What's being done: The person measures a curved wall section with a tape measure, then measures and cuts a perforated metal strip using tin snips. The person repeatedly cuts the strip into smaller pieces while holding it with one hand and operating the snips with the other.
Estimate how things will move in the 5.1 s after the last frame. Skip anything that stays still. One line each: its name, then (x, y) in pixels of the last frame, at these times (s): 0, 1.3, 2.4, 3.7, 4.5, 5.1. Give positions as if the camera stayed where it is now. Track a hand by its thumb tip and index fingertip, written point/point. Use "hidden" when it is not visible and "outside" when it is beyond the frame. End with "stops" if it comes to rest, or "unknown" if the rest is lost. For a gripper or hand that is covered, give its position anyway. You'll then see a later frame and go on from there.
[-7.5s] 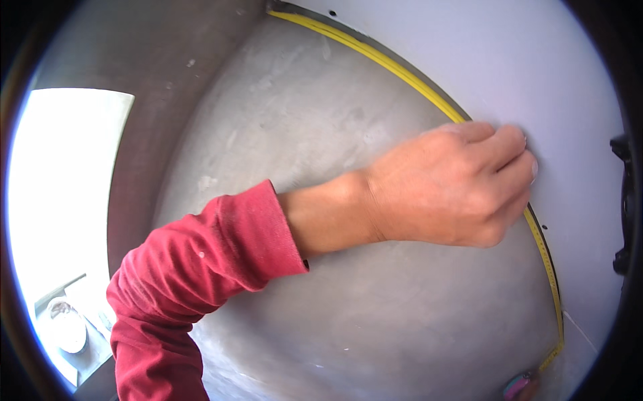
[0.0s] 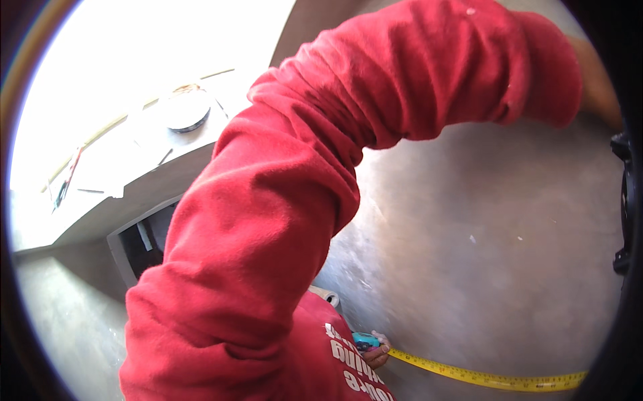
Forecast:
pink and teal tape measure with yellow blade: (366, 342) (347, 327) (287, 290) (275, 264) (276, 284) (296, 303)
perforated metal strip: hidden hidden (119, 125) (194, 244) (96, 138) (89, 170)
right hand: (388, 347)/(378, 339) (340, 324)/(342, 321) (269, 264)/(266, 272) (255, 232)/(243, 235) (257, 251)/(249, 257) (280, 271)/(275, 275)

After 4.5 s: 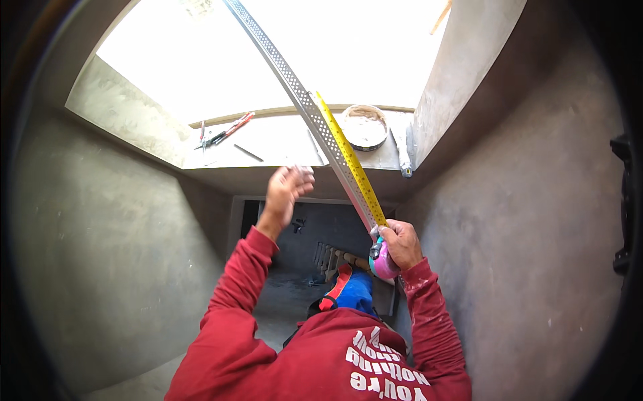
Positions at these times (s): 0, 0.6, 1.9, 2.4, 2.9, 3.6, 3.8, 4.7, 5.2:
pink and teal tape measure with yellow blade: (383, 260) (389, 282) (395, 263) (388, 255) (383, 256) (378, 243) (372, 238) (403, 307) (370, 228)
perforated metal strip: (309, 112) (295, 128) (238, 148) (325, 127) (301, 131) (324, 198) (336, 200) (341, 204) (345, 192)
left hand: (297, 169)/(305, 168) (258, 87)/(265, 88) (260, 160)/(262, 159) (359, 209)/(360, 209) (346, 196)/(348, 200) (282, 142)/(268, 137) (301, 145)/(305, 144) (295, 127)/(299, 132) (319, 153)/(316, 152)
right hand: (382, 228)/(374, 233) (390, 251)/(385, 255) (405, 227)/(395, 235) (397, 220)/(383, 227) (388, 219)/(376, 227) (366, 206)/(359, 216) (360, 204)/(354, 211) (398, 276)/(391, 286) (363, 195)/(358, 202)

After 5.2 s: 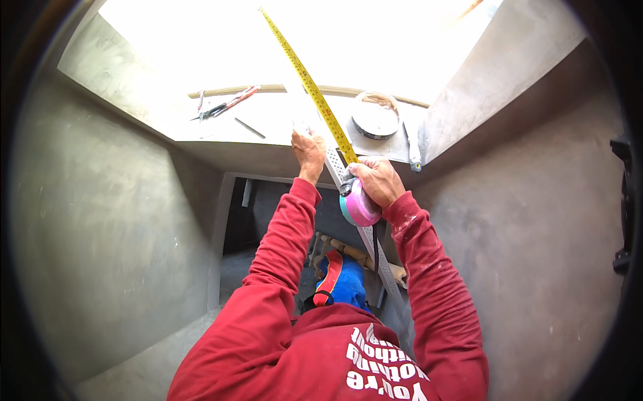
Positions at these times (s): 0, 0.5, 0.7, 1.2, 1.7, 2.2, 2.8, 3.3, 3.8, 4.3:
pink and teal tape measure with yellow blade: (359, 204) (349, 199) (348, 199) (347, 201) (347, 202) (348, 203) (351, 224) (386, 265) (408, 290) (410, 290)
perforated metal strip: (337, 168) (332, 167) (332, 167) (331, 168) (330, 168) (332, 172) (324, 173) (324, 195) (325, 198) (311, 191)
left hand: (311, 128)/(308, 126) (312, 130)/(307, 126) (309, 133)/(304, 126) (308, 133)/(303, 126) (307, 134)/(304, 131) (309, 135)/(307, 133) (295, 127)/(294, 125) (253, 114)/(261, 111) (237, 108)/(235, 101) (209, 95)/(207, 87)
right hand: (352, 168)/(347, 176) (342, 164)/(340, 172) (342, 165)/(340, 173) (341, 167)/(342, 178) (340, 168)/(341, 179) (342, 170)/(340, 179) (340, 191)/(339, 198) (368, 232)/(367, 236) (396, 261)/(396, 267) (397, 262)/(402, 265)

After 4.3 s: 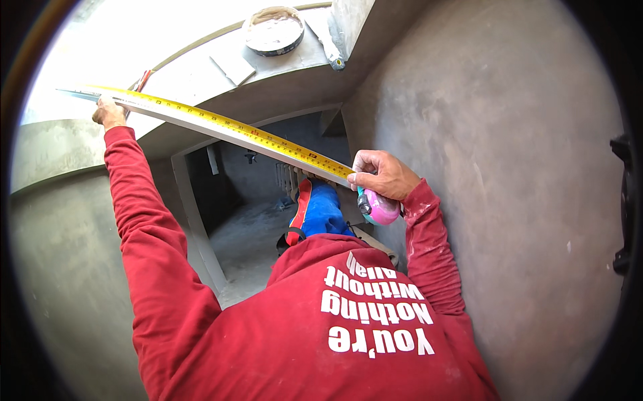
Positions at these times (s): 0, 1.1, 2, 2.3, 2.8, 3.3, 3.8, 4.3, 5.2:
pink and teal tape measure with yellow blade: (378, 206) (370, 195) (367, 182) stops
perforated metal strip: (236, 138) (220, 125) (241, 120) (247, 124) (244, 123) (243, 122) (243, 120) (242, 120) (229, 119)
left hand: (112, 106)/(107, 100) (115, 104)/(109, 101) (138, 106)/(144, 102) (252, 143)/(244, 135) (292, 142)/(276, 140) (288, 136)/(280, 130) (293, 136)/(281, 129) (290, 136)/(267, 129) (292, 141)/(276, 128)
right hand: (350, 178)/(359, 180) (351, 167)/(355, 167) (347, 157)/(352, 159) (348, 154)/(353, 157) (347, 155)/(353, 157) (347, 155)/(351, 154) stops

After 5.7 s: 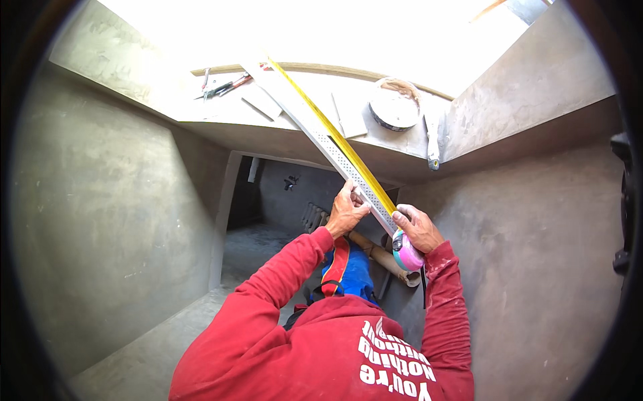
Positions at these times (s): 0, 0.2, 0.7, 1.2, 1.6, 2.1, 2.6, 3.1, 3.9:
pink and teal tape measure with yellow blade: (407, 251) (410, 247) (410, 197) (328, 114) (320, 97) stops
perforated metal strip: (327, 148) (335, 156) (343, 174) (273, 173) (266, 168) (306, 160) (287, 82) (291, 106) (262, 73)
left hand: (369, 204)/(362, 189) (369, 204)/(363, 187) (376, 225)/(371, 209) (373, 277)/(374, 266) (370, 275)/(372, 265) (363, 256)/(365, 249) (307, 111)/(307, 100) (288, 110)/(288, 102) (287, 110)/(286, 105)
right hand: (394, 213)/(399, 209) (402, 203)/(413, 198) (407, 150)/(411, 153) (322, 94)/(324, 92) (327, 83)/(336, 79) (503, 117)/(503, 107) (391, 170)/(391, 162) (343, 129)/(339, 122) (222, 101)/(217, 102)

